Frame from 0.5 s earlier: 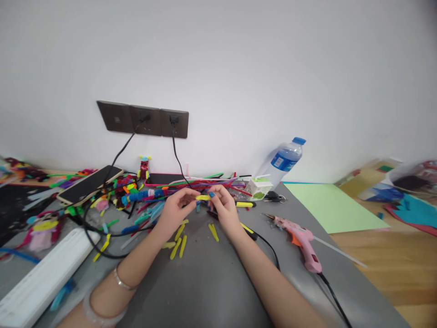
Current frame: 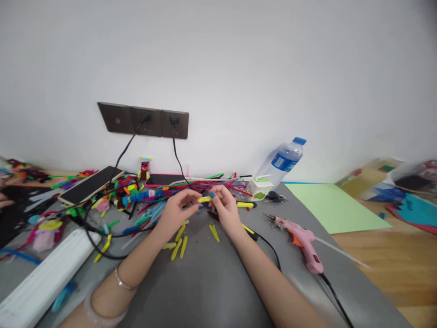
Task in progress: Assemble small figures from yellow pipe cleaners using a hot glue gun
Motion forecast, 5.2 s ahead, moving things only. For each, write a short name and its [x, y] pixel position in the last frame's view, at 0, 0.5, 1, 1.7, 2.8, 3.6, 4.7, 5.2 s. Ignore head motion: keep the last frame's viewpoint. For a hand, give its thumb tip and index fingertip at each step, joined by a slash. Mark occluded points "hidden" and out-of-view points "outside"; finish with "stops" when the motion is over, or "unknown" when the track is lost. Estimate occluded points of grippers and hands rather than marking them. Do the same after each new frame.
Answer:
pink hot glue gun: [300, 238] [300, 238] [300, 238] [309, 238] [232, 189] [223, 193] stops
short yellow pipe cleaner piece: [204, 200] [205, 197] [205, 198] [203, 197] [191, 185] stops
left hand: [200, 205]/[201, 199] [196, 200]/[197, 198] [196, 201]/[196, 199] [196, 201]/[195, 197] [183, 191]/[183, 187] stops
right hand: [211, 192]/[211, 194] [228, 188]/[221, 189] [307, 219]/[313, 233] [306, 246]/[308, 257] [231, 192]/[228, 206] [218, 200]/[218, 210] [221, 198]/[224, 210] [218, 200]/[227, 214]

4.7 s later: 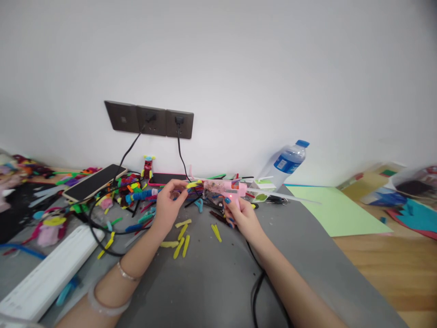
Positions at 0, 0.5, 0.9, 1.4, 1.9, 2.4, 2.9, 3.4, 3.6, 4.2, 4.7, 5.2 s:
pink hot glue gun: [229, 190] [229, 191] [235, 188] [273, 212] [309, 236] [309, 242] stops
short yellow pipe cleaner piece: [193, 184] [194, 185] [193, 184] [197, 187] [199, 189] [195, 185] [191, 182] [195, 186] [201, 191] [208, 201] stops
short yellow pipe cleaner piece: [183, 231] [183, 231] [183, 231] [183, 231] [183, 231] [183, 231] [179, 231] [212, 192] [224, 187] [211, 197] [208, 199] [207, 200]
left hand: [187, 190]/[187, 186] [187, 190]/[188, 188] [187, 189]/[186, 186] [192, 190]/[188, 186] [194, 191]/[190, 187] [189, 188]/[186, 185] [186, 185]/[183, 183] [190, 188]/[186, 186] [198, 193]/[193, 192] [205, 201]/[202, 198] stops

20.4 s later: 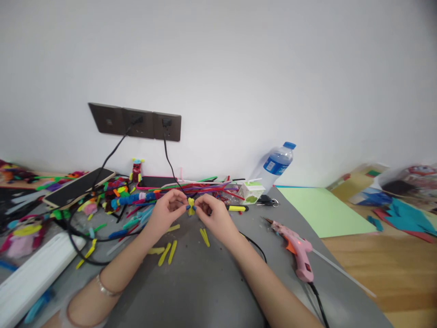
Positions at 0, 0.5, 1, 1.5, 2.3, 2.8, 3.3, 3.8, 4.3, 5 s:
left hand: [188, 206]/[184, 201] [188, 206]/[185, 202] [188, 206]/[185, 203] [188, 206]/[185, 204] [188, 206]/[184, 204] [188, 206]/[184, 204] [188, 206]/[184, 204] [188, 206]/[183, 205] [187, 207]/[179, 205] [184, 207]/[183, 215]

